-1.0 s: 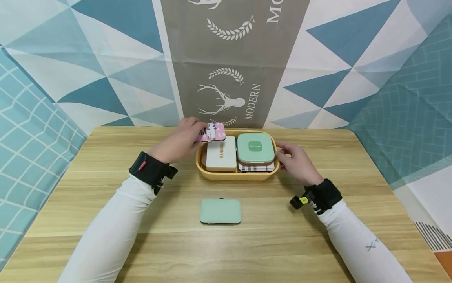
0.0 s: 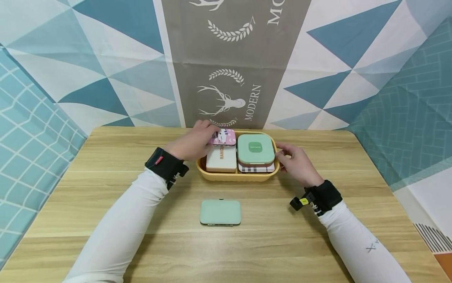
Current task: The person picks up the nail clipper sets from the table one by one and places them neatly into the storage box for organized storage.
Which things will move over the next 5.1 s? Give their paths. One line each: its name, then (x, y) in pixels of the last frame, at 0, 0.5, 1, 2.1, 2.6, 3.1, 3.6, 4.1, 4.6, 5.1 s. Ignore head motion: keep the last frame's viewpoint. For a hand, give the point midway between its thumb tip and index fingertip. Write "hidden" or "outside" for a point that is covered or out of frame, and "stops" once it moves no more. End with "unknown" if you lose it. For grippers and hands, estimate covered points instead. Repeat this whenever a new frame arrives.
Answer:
left hand: (211, 137) (214, 138) (214, 139) (216, 139) (216, 139) (216, 139) (214, 138) (214, 141) (213, 144) (213, 152)

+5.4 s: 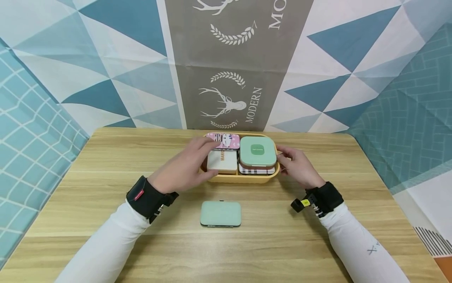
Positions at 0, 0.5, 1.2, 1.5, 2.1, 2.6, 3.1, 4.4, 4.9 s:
left hand: (214, 159) (216, 170) (222, 191) (222, 196) (222, 207) (221, 213) (218, 216) stops

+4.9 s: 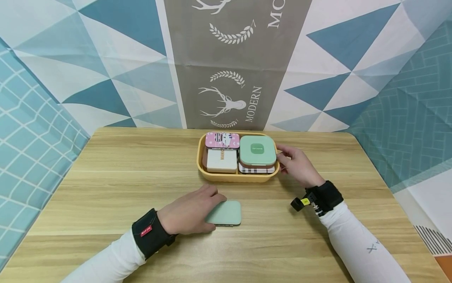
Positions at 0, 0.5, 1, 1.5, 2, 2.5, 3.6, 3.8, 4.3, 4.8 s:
mint green rectangular nail clipper case: (221, 212) (221, 213) (222, 212) (222, 208) (220, 199) (216, 189) (215, 169) (215, 167) (217, 161) (218, 159)
left hand: (216, 216) (216, 216) (217, 215) (217, 211) (214, 202) (210, 193) (207, 172) (207, 169) (208, 164) (209, 161)

